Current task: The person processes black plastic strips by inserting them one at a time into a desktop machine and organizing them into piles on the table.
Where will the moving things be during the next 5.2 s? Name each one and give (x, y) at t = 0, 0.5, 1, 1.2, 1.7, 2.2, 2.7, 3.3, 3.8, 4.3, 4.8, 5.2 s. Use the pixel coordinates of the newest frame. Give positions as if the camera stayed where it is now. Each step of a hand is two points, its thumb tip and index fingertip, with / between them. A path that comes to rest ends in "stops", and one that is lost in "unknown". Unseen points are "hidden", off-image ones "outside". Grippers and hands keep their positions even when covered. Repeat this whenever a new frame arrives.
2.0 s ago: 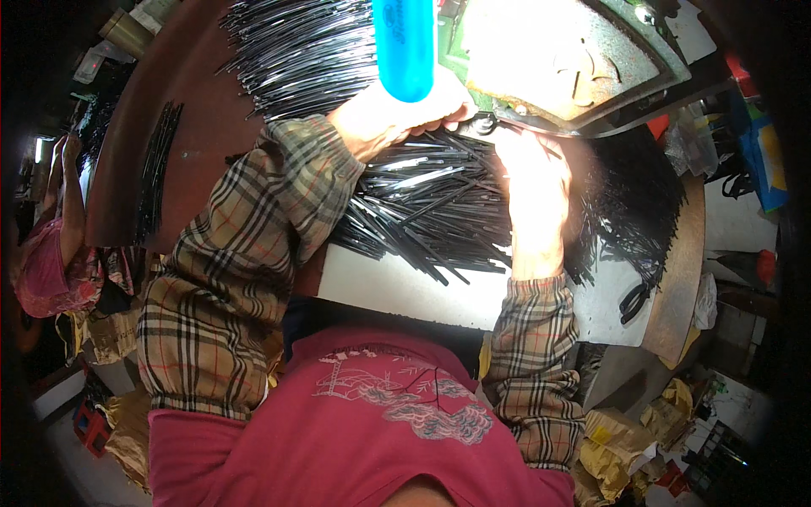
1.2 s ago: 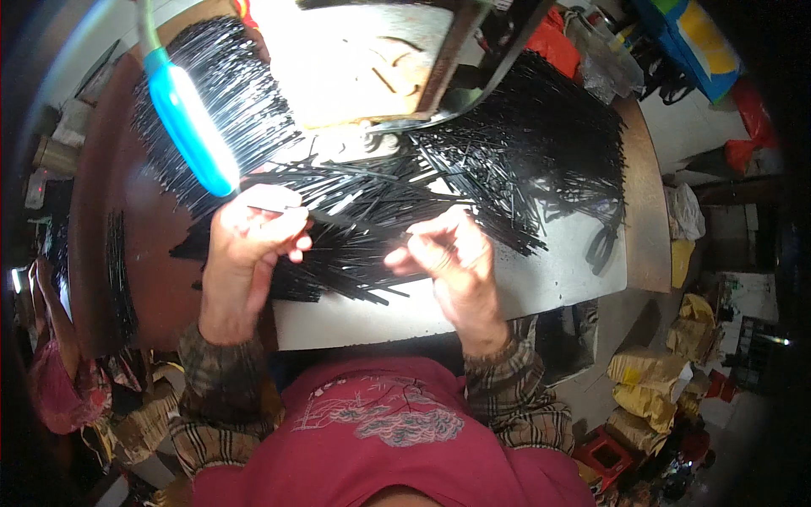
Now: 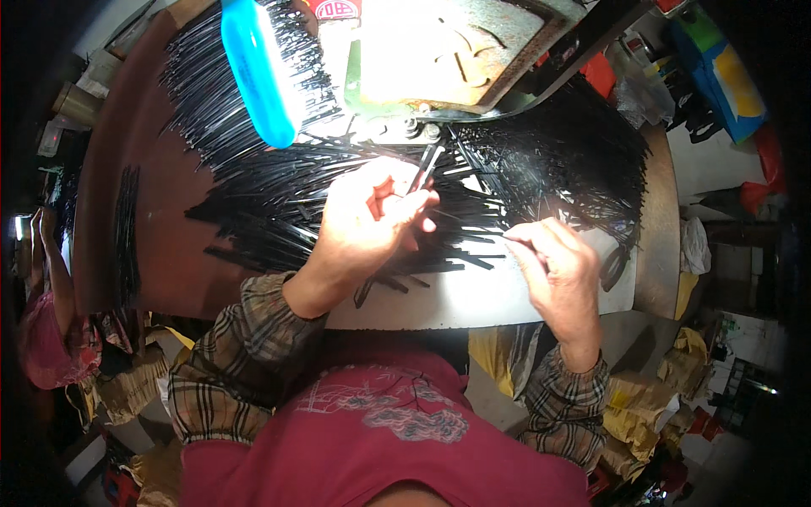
black jointed strip: (398, 218) (353, 216) (371, 196) (372, 196) (373, 196) (375, 196) (379, 195) (379, 188) (370, 200) (367, 202) (375, 184) (377, 182)
thin black rod: (488, 234) (444, 230) (429, 215) (417, 219) (423, 220) (409, 221) (406, 219) (411, 221) (413, 228) (388, 213) (386, 198) (388, 200)
left hand: (426, 199)/(428, 186) (387, 170)/(391, 151) (399, 169)/(401, 140) (399, 168)/(403, 134) (402, 168)/(405, 134) (403, 169)/(408, 134) (413, 170)/(413, 131) (413, 155)/(419, 138) (380, 209)/(382, 204) (373, 232)/(370, 228) (379, 208)/(379, 210) (381, 216)/(383, 214)
right hand: (521, 241)/(521, 237) (428, 205)/(419, 195) (419, 157)/(416, 150) (418, 150)/(413, 145) (417, 149)/(409, 148) (414, 149)/(410, 150) (414, 147)/(409, 153) (423, 131)/(409, 140) (431, 132)/(416, 148) (416, 142)/(406, 152) (413, 145)/(402, 145) (413, 148)/(400, 147)

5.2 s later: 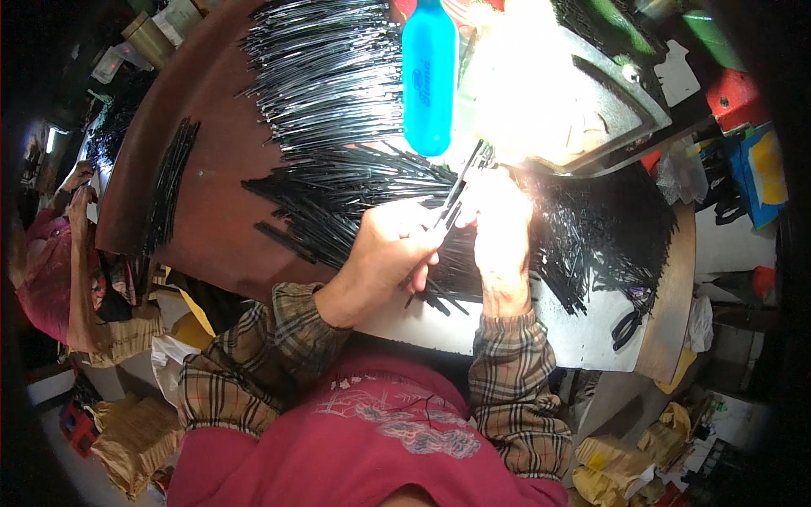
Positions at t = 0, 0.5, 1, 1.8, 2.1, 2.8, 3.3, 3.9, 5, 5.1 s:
black jointed strip: (446, 207) (452, 209) (451, 214) (320, 218) (171, 197) hidden hidden hidden hidden hidden
thin black rod: (450, 226) (453, 228) (462, 239) hidden hidden hidden hidden hidden hidden hidden
short black strip: hidden hidden hidden hidden hidden hidden (560, 285) (517, 286) (480, 264) (482, 275)
left hand: (444, 239)/(443, 237) (448, 242)/(446, 239) (454, 238)/(463, 236) (340, 205)/(352, 198) (191, 189)/(168, 168) (394, 268)/(411, 218) (375, 252)/(366, 190) (434, 247)/(450, 230) (371, 133)/(370, 117) (372, 129)/(369, 115)
right hand: (484, 184)/(471, 181) (489, 182)/(476, 180) (497, 182)/(480, 183) (497, 206)/(476, 183) (485, 207)/(476, 198) (432, 283)/(447, 275) (549, 292)/(555, 294) (519, 275)/(508, 270) (463, 238)/(459, 233) (465, 239)/(460, 230)

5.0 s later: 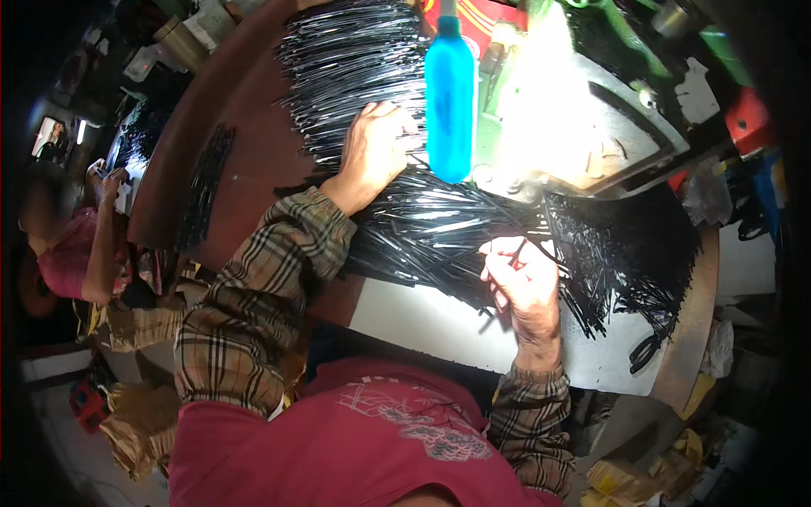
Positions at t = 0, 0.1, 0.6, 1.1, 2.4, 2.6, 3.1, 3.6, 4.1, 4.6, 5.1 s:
short black strip: (509, 285) (510, 296) (522, 249) (526, 243) (536, 228) (536, 229) (529, 228) (524, 200) stops
long black strip: (374, 120) (373, 124) (441, 201) (451, 207) (468, 209) (468, 210) (469, 209) (460, 198) (470, 195) (482, 189) (483, 189)
left hand: (411, 148)/(411, 131) (413, 144)/(410, 130) (490, 198)/(492, 188) (493, 215)/(497, 209) (483, 221)/(512, 194) (479, 218)/(519, 191) (484, 219)/(517, 191) (478, 199)/(486, 195) (494, 188)/(486, 203) (496, 178)/(497, 179) (501, 159)/(490, 181)
right hand: (494, 259)/(491, 253) (497, 260)/(493, 250) (521, 225)/(515, 210) (518, 221)/(516, 233) (540, 206)/(532, 201) (538, 208)/(530, 202) (535, 208)/(523, 209) (548, 209)/(533, 204) (547, 206)/(533, 204) (556, 196)/(554, 184) (555, 198)/(551, 191)

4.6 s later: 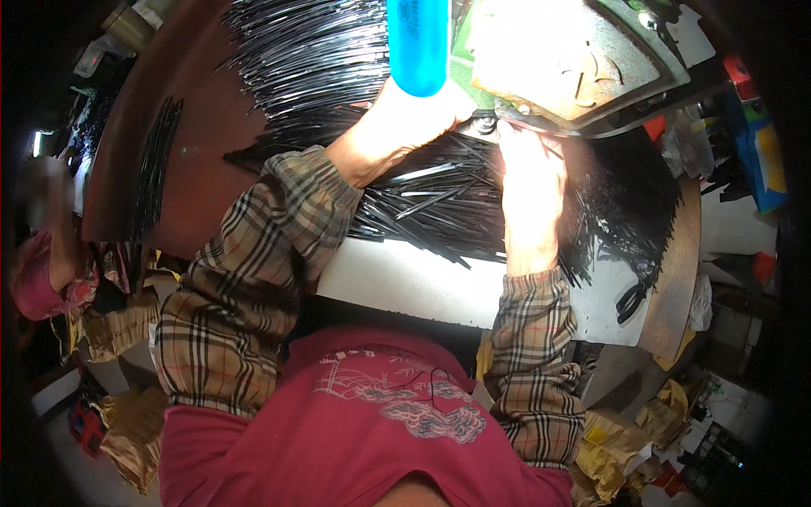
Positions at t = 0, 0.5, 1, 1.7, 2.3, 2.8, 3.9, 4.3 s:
short black strip: (494, 139) (493, 139) (516, 124) hidden hidden hidden hidden hidden
long black strip: (444, 129) (445, 129) (465, 113) (397, 210) (404, 209) (419, 194) (440, 187) (440, 192)
thin black rod: hidden hidden hidden (608, 211) (547, 226) (455, 216) (467, 213) (472, 223)
left hand: (460, 114)/(460, 118) (464, 93)/(453, 119) (443, 85)/(450, 100) (371, 173)/(407, 172) (447, 168)/(448, 137) (466, 162)/(467, 132) (484, 149)/(491, 127) (483, 155)/(491, 137)
right hand: (526, 133)/(523, 121) (524, 136)/(519, 130) (538, 136)/(534, 128) (598, 204)/(600, 200) (536, 162)/(541, 148) (476, 148)/(468, 144) (503, 133)/(489, 136) (506, 133)/(489, 140)

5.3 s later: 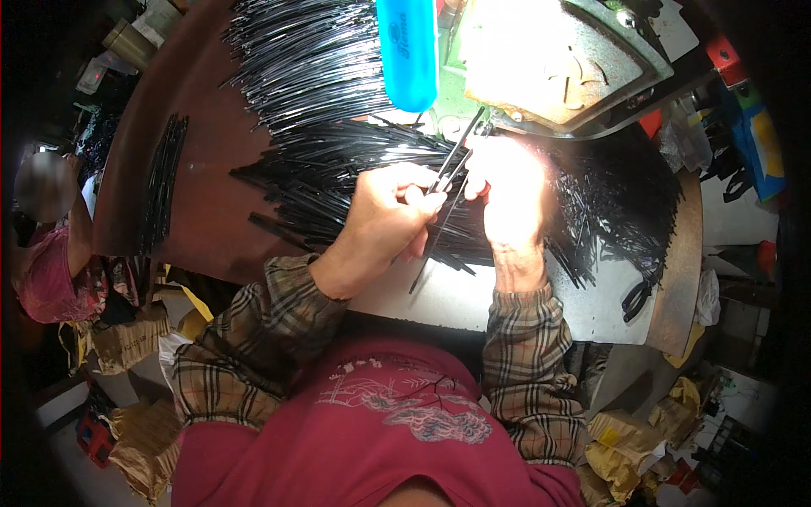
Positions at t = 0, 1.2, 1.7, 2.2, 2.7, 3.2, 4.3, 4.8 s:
long black strip: (440, 181) (449, 185) (373, 194) hidden hidden hidden hidden hidden
short black strip: hidden hidden hidden hidden hidden (560, 265) (582, 269) (486, 210)
long black strip: hidden hidden hidden hidden hidden hidden (319, 96) (411, 178)
left hand: (446, 202)/(449, 195) (467, 194)/(478, 193) (388, 189)/(402, 180) (278, 213)/(277, 207) (424, 222)/(418, 210) (374, 182)/(370, 169) (346, 97)/(343, 94) (437, 169)/(442, 160)
right hand: (485, 154)/(477, 148) (498, 143)/(486, 151) (511, 159)/(493, 152) (534, 185)/(525, 183) (581, 264)/(583, 265) (556, 266)/(565, 265) (587, 251)/(585, 253) (471, 210)/(477, 208)

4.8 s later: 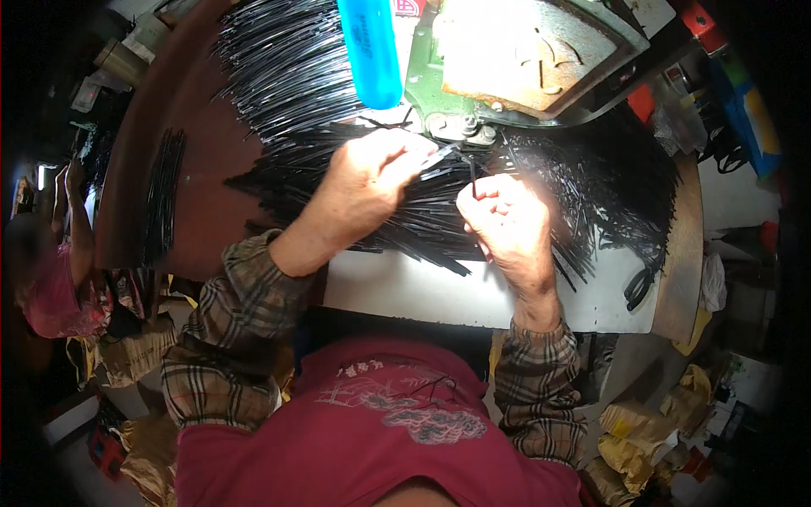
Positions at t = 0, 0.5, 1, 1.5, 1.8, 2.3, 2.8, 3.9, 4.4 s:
short black strip: (476, 203) (457, 217) (485, 180) (480, 172) (481, 172) (484, 170) (484, 169) (484, 159) (488, 174)
long black strip: (399, 175) (388, 166) (394, 164) (411, 172) (416, 173) (420, 173) (421, 169) (418, 160) (418, 158)
left hand: (424, 164)/(429, 155) (425, 167)/(416, 172) (438, 159)/(445, 144) (436, 167)/(442, 143) (445, 167)/(448, 145) (446, 167)/(451, 148) (446, 163)/(449, 145) (444, 151)/(451, 119) (433, 171)/(461, 134)
right hand: (461, 203)/(468, 201) (438, 208)/(443, 214) (466, 167)/(466, 173) (464, 160)/(463, 165) (464, 156)/(460, 150) (471, 158)/(469, 166) (473, 156)/(471, 163) (481, 140)/(474, 143) (483, 140)/(470, 141)

